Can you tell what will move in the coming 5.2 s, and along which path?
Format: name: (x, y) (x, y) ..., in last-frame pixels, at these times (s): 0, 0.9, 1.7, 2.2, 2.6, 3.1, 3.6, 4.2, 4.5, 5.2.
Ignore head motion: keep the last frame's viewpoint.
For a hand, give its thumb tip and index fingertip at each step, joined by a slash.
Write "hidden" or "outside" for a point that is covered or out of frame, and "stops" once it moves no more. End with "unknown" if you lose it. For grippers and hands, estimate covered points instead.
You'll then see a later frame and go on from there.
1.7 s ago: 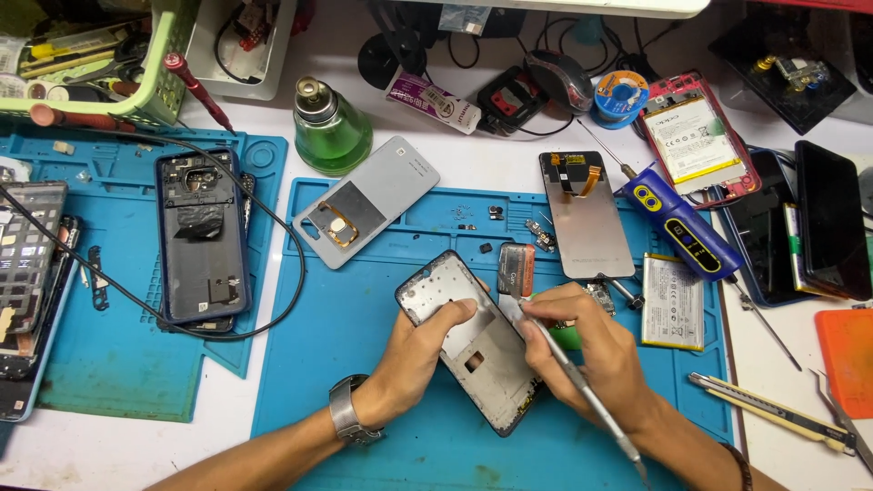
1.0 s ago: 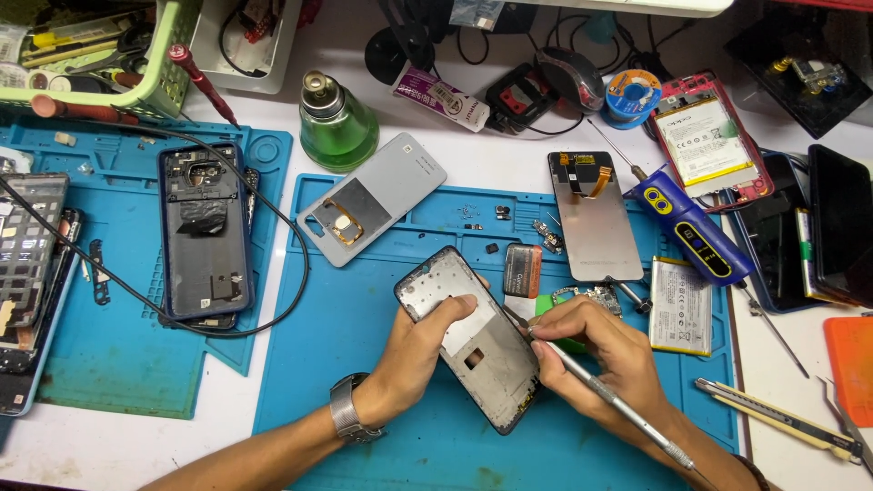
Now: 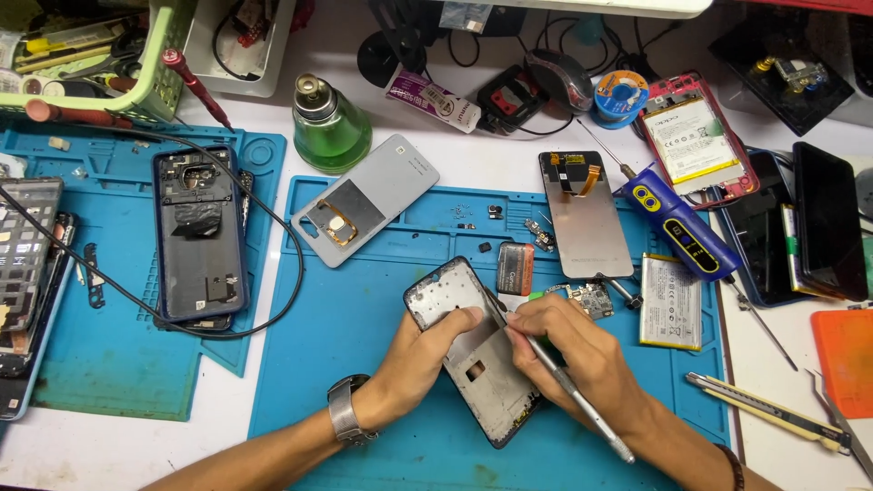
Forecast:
silver precision craft knife: (562, 379) (569, 385) (565, 380) (563, 375) (563, 386) (564, 382) (563, 373) (569, 385) (570, 395) (563, 385)
left hand: (476, 309)/(469, 324) (485, 312)/(482, 325) (491, 321)/(496, 324) (492, 322)/(495, 332) (493, 320)/(474, 337) (492, 320)/(476, 338) (493, 322)/(490, 331) (492, 322)/(485, 338) (491, 320)/(479, 338) (488, 318)/(472, 337)
right hand: (509, 342)/(513, 328) (516, 338)/(530, 340) (512, 332)/(525, 331) (511, 330)/(522, 321) (514, 336)/(525, 339) (513, 331)/(523, 334) (509, 329)/(515, 317) (516, 334)/(529, 342) (517, 341)/(528, 344) (510, 337)/(519, 335)

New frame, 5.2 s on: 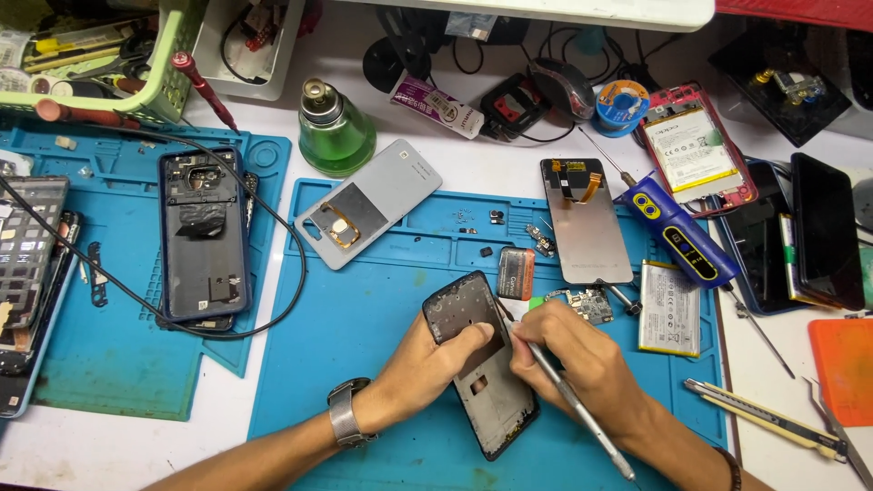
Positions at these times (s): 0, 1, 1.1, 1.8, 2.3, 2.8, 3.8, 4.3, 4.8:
grey metal phone frame with black rim: (482, 364) (485, 365) (483, 364) (473, 341) (474, 344) (474, 345) (483, 357) stops
silver precision craft knife: (563, 389) (553, 399) (556, 400) (558, 401) (549, 393) stops
left hand: (489, 321)/(474, 341) (492, 324)/(476, 341) (489, 323)/(477, 339) (469, 302)/(459, 325) (471, 305)/(483, 310) (469, 303)/(482, 306) (482, 314)/(477, 329) stops
right hand: (511, 341)/(520, 339) (505, 342)/(513, 343) (508, 342)/(520, 350) (505, 360)/(513, 342) (505, 356)/(509, 348) (508, 355)/(510, 346) (500, 350)/(505, 339) stops

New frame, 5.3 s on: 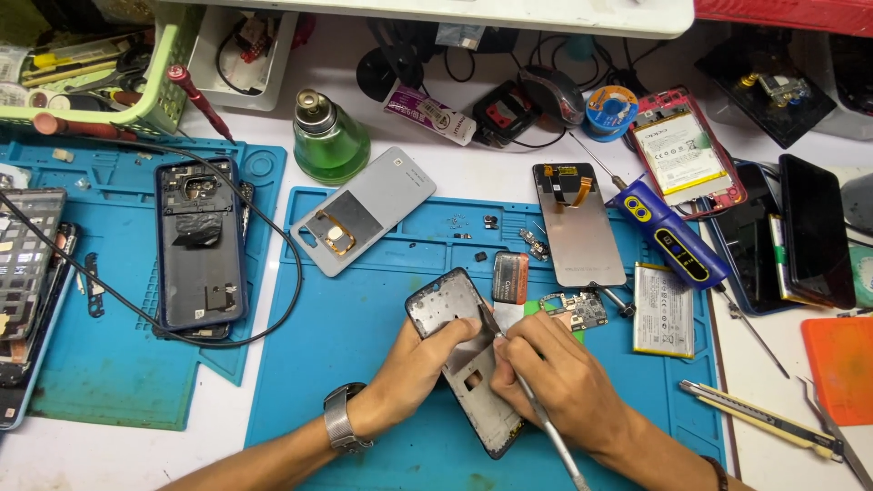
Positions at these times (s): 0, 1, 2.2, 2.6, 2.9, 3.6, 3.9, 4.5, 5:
grey metal phone frame with black rim: (475, 361) (477, 365) (475, 372) (473, 373) (473, 374) (473, 375) (474, 375) (471, 384) (459, 392)
silver precision craft knife: (537, 405) (543, 400) (547, 394) (562, 381) (565, 387) (556, 387) (551, 388) (563, 386) (595, 356)
left hand: (473, 318)/(473, 329) (480, 322)/(471, 337) (485, 329)/(487, 335) (485, 330)/(488, 337) (481, 334)/(503, 314) (484, 332)/(483, 332) (485, 331)/(494, 331) (485, 342)/(488, 342) (478, 354)/(490, 347)
right hand: (500, 348)/(512, 359) (494, 340)/(502, 339) (495, 335)/(499, 321) (514, 328)/(521, 309) (508, 335)/(515, 320) (503, 335)/(508, 326) (500, 333)/(508, 328) (508, 335)/(515, 326) (523, 341)/(523, 322)

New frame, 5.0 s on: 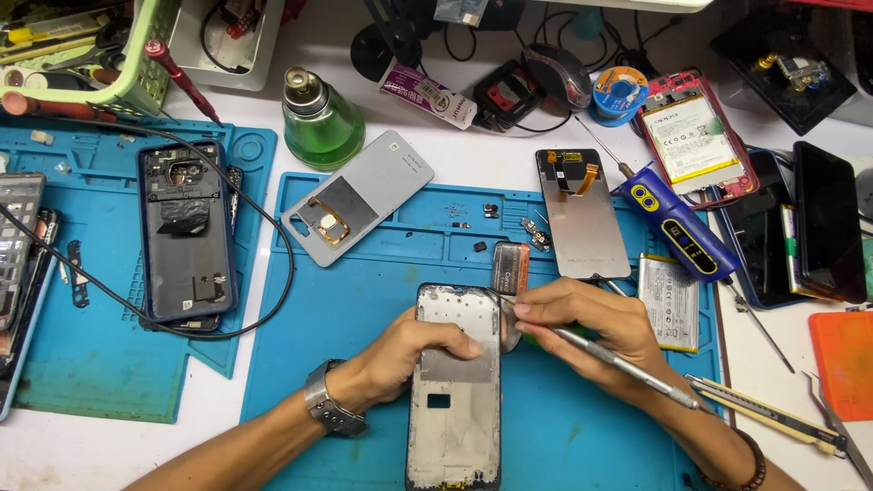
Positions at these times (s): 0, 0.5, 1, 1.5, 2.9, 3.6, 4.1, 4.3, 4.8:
grey metal phone frame with black rim: (456, 387) (452, 328) (447, 292) (424, 284) (420, 285) (426, 291) (431, 297) (434, 300) (440, 300)
silver precision craft knife: (597, 352) (609, 378) (569, 377) (582, 389) (584, 383) (582, 390) (567, 382) (573, 387) (573, 387)
left hand: (476, 348)/(488, 340) (450, 291)/(431, 317) (470, 298)/(468, 240) (462, 293)/(449, 249) (457, 289)/(447, 260) (460, 297)/(451, 259) (468, 306)/(466, 270) (470, 308)/(468, 270) (472, 310)/(475, 273)
right hand: (523, 336)/(522, 316) (526, 333)/(529, 319) (516, 335)/(522, 320) (531, 351)/(537, 340) (528, 337)/(534, 333) (533, 333)/(532, 336) (521, 335)/(521, 332) stops

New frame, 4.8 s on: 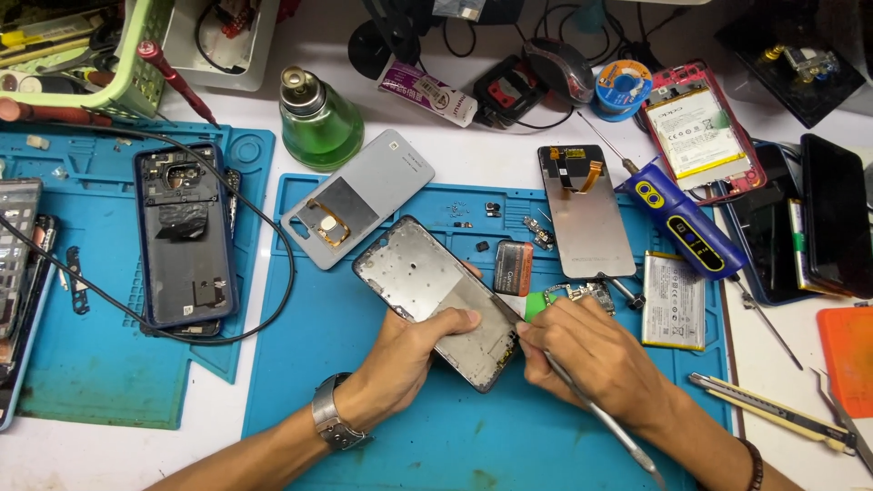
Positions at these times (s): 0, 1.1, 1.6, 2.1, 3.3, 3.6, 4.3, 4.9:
grey metal phone frame with black rim: (442, 303) (456, 320) (463, 330) (468, 333) (461, 326) (437, 299) (432, 296) (441, 303)
silver precision craft knife: (578, 390) (571, 403) (562, 392) (560, 387) (576, 405) (614, 379) (617, 384) (600, 388)
left hand: (475, 312)/(477, 275) (489, 333)/(487, 326) (498, 345)/(492, 331) (502, 350)/(510, 333) (495, 343)/(500, 322) (470, 307)/(459, 298) (465, 304)/(468, 273) (476, 313)/(461, 310)
right hand: (529, 341)/(529, 336) (515, 344)/(519, 340) (513, 336)/(514, 333) (509, 336)/(513, 328) (514, 350)/(522, 339) (549, 334)/(552, 315) (541, 343)/(551, 336) (528, 347)/(539, 339)

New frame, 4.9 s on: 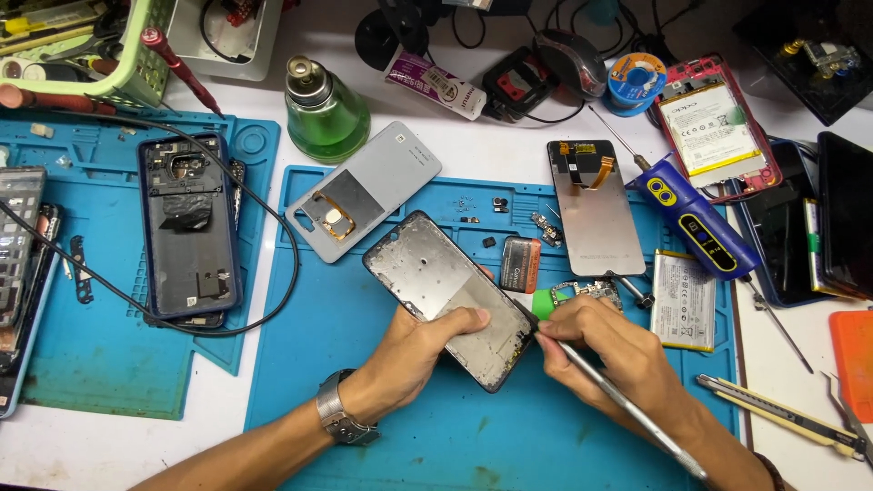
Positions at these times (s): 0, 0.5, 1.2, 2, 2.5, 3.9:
grey metal phone frame with black rim: (450, 300) (450, 300) (453, 304) (461, 313) (467, 321) (492, 357)
left hand: (485, 311)/(470, 308) (484, 313)/(472, 301) (489, 316)/(477, 311) (494, 329)/(492, 302) (501, 337)/(499, 321) (520, 379)/(514, 371)
right hand: (538, 346)/(550, 338) (547, 347)/(561, 352) (531, 343)/(539, 333) (533, 348)/(544, 337) (531, 346)/(541, 336) (535, 344)/(551, 343)

